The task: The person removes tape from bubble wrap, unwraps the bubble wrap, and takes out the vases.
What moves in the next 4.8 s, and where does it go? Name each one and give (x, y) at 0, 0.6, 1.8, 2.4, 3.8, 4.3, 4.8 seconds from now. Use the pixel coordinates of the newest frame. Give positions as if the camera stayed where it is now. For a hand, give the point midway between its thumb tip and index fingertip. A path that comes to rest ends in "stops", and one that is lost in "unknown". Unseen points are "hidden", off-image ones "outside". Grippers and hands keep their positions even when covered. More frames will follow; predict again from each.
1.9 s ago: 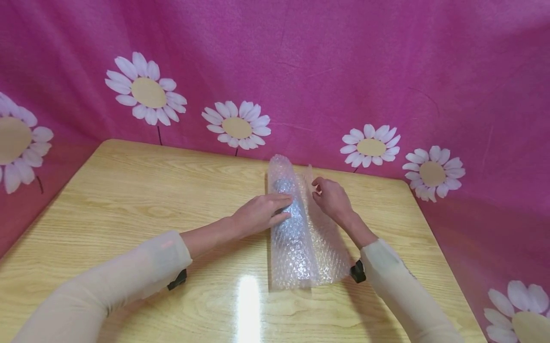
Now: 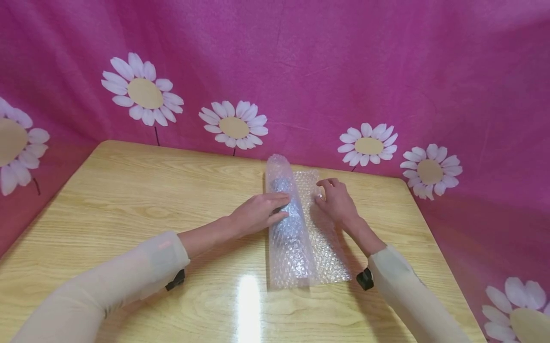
clear bubble wrap sheet: (303, 232) (301, 231) (300, 233) (299, 233) (294, 233) (290, 235) (287, 236)
light blue ceramic vase: (286, 212) (286, 211) (284, 212) (282, 213) (276, 212) (272, 212) (270, 213)
left hand: (293, 205) (292, 205) (290, 204) (286, 205) (275, 204) (269, 203) (266, 204)
right hand: (318, 190) (307, 193) (294, 200) (294, 201) (284, 201) (277, 201) (273, 202)

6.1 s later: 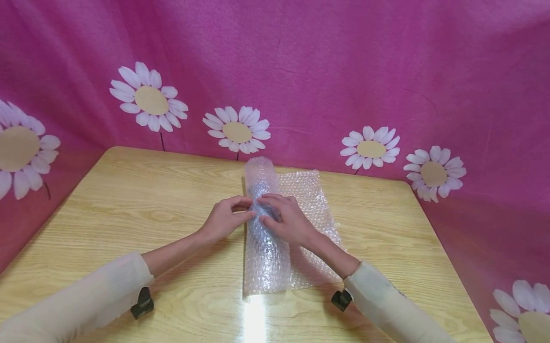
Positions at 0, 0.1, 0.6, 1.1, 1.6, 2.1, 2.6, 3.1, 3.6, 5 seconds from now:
clear bubble wrap sheet: (283, 240) (283, 240) (281, 241) (278, 242) (276, 242) (274, 241) (270, 242) (272, 243) (272, 236) (273, 232)
light blue ceramic vase: (266, 216) (266, 216) (262, 217) (257, 218) (254, 219) (250, 219) stops
left hand: (260, 207) (260, 207) (257, 207) (252, 208) (250, 209) (246, 208) (239, 208) (245, 208) (246, 209) (245, 204)
right hand: (263, 207) (262, 207) (258, 206) (252, 207) (248, 207) (245, 206) (235, 207) (242, 205) (259, 208) (297, 233)

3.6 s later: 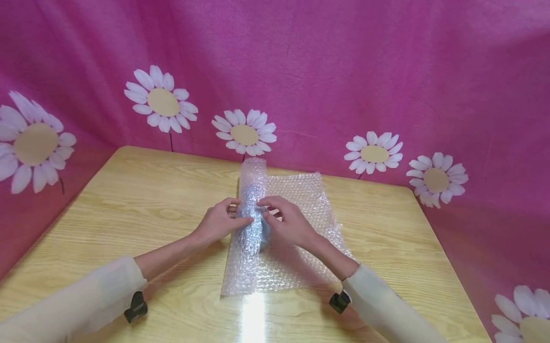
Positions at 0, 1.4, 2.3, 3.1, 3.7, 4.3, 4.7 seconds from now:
left hand: (252, 209) (251, 204) (254, 203) (260, 202) (262, 203) (258, 202) (252, 200)
right hand: (265, 208) (302, 234) (300, 236) unknown

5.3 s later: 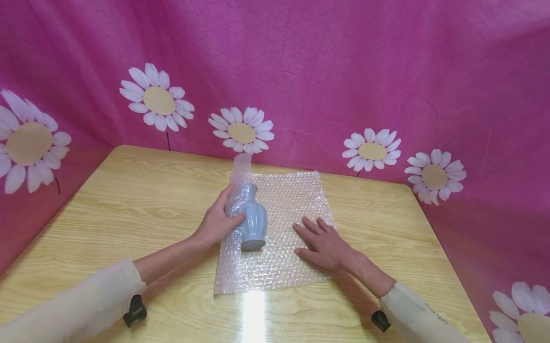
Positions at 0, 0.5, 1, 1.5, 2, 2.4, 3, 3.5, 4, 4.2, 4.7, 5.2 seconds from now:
clear bubble wrap sheet: (273, 231) (272, 231) (271, 231) (270, 231) (268, 230) (267, 230) (264, 230) (263, 230) stops
left hand: (245, 197) (237, 197) (230, 197) (222, 198) (216, 197) (216, 197) (212, 196) (209, 199) (209, 199) (208, 201) (211, 204) (218, 206)

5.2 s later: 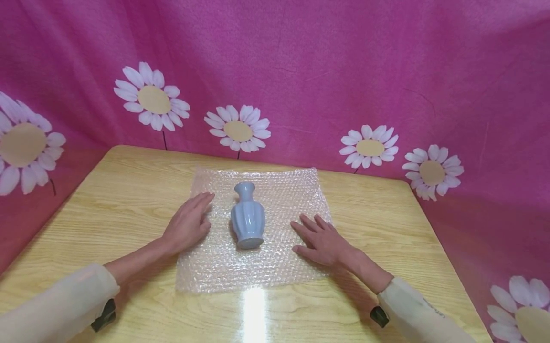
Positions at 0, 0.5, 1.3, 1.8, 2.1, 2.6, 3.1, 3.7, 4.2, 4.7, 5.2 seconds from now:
left hand: (216, 205) (223, 206) (235, 206) (239, 202) (243, 203) (248, 204) (251, 205) (251, 204) (255, 206) (258, 208) (259, 209)

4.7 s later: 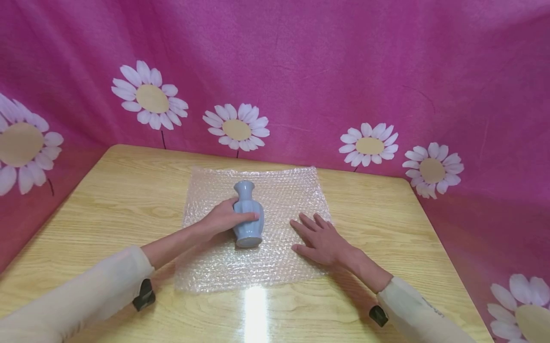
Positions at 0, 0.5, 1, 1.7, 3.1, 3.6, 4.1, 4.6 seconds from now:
light blue ceramic vase: (247, 216) (250, 217) (249, 217) (247, 217) (253, 223) (251, 222) (245, 209) (233, 197)
left hand: (257, 207) (258, 208) (257, 209) (255, 209) (260, 217) (258, 215) (250, 204) (239, 192)

